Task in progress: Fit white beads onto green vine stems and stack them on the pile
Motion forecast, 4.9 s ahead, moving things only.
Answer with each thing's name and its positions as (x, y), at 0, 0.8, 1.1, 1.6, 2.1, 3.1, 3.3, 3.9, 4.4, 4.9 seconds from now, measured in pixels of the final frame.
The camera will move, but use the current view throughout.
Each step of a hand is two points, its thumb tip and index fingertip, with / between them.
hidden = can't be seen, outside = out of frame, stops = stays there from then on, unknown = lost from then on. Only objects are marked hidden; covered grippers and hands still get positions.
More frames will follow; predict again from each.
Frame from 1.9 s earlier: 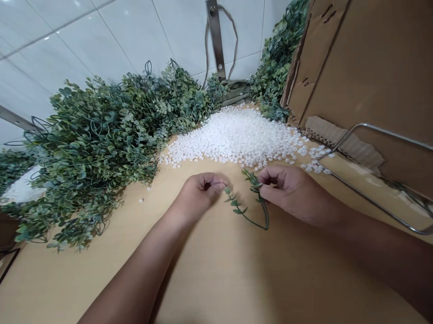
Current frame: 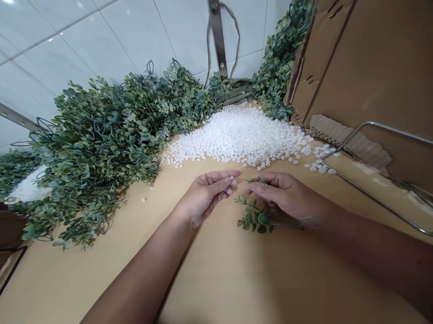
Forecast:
green vine sprig: (258, 214) (256, 218) (256, 218) (256, 218) (255, 217) (261, 193) (259, 195) (257, 197) (259, 191) (262, 192)
small white bead: (232, 178) (238, 181) hidden hidden hidden hidden (252, 173) (251, 174) (254, 172) (256, 171)
left hand: (236, 179)/(240, 173) (245, 182)/(244, 179) (249, 182)/(247, 181) (251, 182)/(251, 184) (254, 184)/(251, 186) (246, 195)/(245, 188) (247, 188)/(244, 187) (251, 183)/(246, 182) (224, 161)/(230, 160) (246, 182)/(241, 178)
right hand: (245, 186)/(249, 195) (245, 188)/(246, 203) (249, 188)/(253, 203) (249, 186)/(252, 203) (248, 187)/(254, 203) (250, 174)/(260, 179) (249, 194)/(250, 189) (244, 188)/(252, 196) (248, 179)/(254, 191) (249, 185)/(252, 193)

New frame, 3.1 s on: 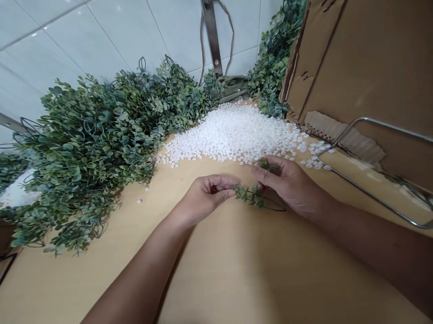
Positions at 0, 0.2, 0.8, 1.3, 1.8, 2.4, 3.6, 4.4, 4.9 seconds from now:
left hand: (243, 195)/(242, 187) (244, 187)/(241, 187) (248, 182)/(242, 182) (221, 160)/(226, 159) (242, 181)/(238, 177) (243, 182)/(236, 182) (245, 184)/(239, 179) (247, 185)/(241, 183) (247, 183)/(241, 179)
right hand: (247, 173)/(257, 178) (246, 194)/(247, 188) (241, 187)/(249, 195) (245, 178)/(251, 190) (246, 184)/(249, 192) (243, 187)/(248, 195) (245, 188)/(257, 197) (246, 188)/(258, 197) (245, 185)/(252, 194)

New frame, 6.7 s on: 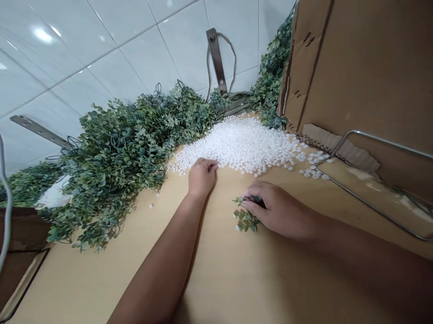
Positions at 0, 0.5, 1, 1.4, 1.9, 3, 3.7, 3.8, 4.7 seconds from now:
green vine sprig: (247, 214) (249, 208) (249, 207) (253, 211) (253, 201) (255, 204) (256, 203) (257, 203) (255, 207)
left hand: (215, 167)/(219, 164) (241, 179)/(237, 178) (245, 178)/(241, 180) (243, 177)/(242, 178) (245, 176)/(244, 177) (249, 182)/(246, 180) (250, 183)/(247, 180) stops
right hand: (244, 201)/(246, 209) (247, 192)/(254, 201) (246, 189)/(251, 198) (244, 186)/(245, 195) (245, 184)/(245, 191) (253, 185)/(257, 194) (252, 185)/(258, 194) (253, 185)/(258, 194) (248, 188)/(253, 197)

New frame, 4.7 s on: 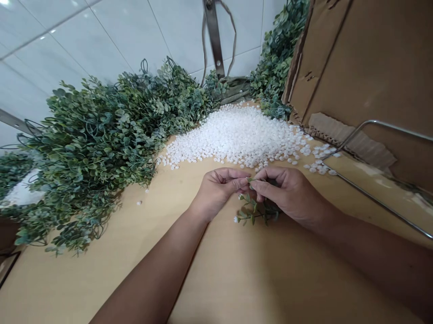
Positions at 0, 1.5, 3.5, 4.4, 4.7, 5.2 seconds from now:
green vine sprig: hidden hidden hidden (209, 107) (247, 147) (284, 143)
small green leafy sprig: hidden hidden hidden (207, 131) (221, 138) (201, 154)
left hand: (255, 181)/(249, 179) (255, 177)/(247, 176) (257, 175)/(254, 185) (245, 162)/(247, 158) (223, 151)/(227, 150) (197, 142)/(201, 148)

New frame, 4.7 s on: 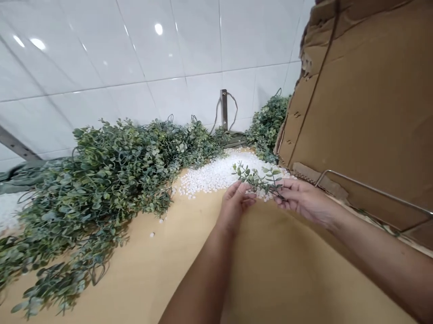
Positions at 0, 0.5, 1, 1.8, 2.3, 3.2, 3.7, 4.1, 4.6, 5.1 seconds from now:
green vine sprig: (264, 182) (289, 180) (265, 200) (269, 213) (279, 231) (280, 222) (284, 227) (288, 233) (288, 233) (292, 230)
small green leafy sprig: (244, 175) (226, 185) hidden hidden hidden hidden hidden hidden hidden hidden
pile of white beads: (231, 173) (231, 173) (231, 173) (231, 173) (231, 173) (244, 179) (251, 184) (239, 191) (243, 191) (257, 189)
left hand: (248, 184)/(245, 183) (224, 176)/(224, 181) unknown
right hand: (271, 195)/(273, 190) (292, 192)/(289, 188) (277, 207)/(277, 204) (269, 196)/(272, 203) (266, 207)/(269, 206) (275, 202)/(273, 211) (279, 208)/(274, 217) (281, 215)/(274, 225) (279, 213)/(273, 221) (285, 211)/(274, 222)

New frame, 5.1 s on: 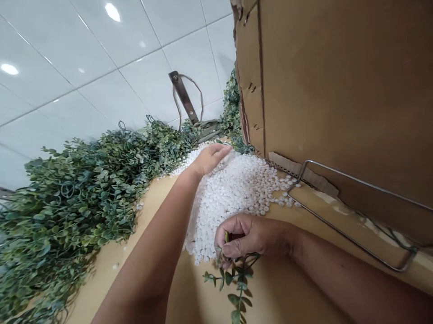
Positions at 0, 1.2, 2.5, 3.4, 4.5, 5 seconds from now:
green vine sprig: (235, 278) (246, 290) (232, 310) (209, 299) (202, 299) (202, 299)
small white bead: hidden hidden hidden (193, 243) (186, 262) (185, 260)
left hand: (232, 147)/(231, 155) (188, 225)/(191, 220) (181, 240)/(188, 230) (196, 249)/(201, 239) (194, 269)/(190, 259) (192, 268)/(191, 258)
right hand: (220, 255)/(224, 255) (213, 259)/(221, 258) (191, 264)/(209, 264) (191, 266)/(202, 275) (199, 265)/(204, 277) (200, 264)/(202, 276)

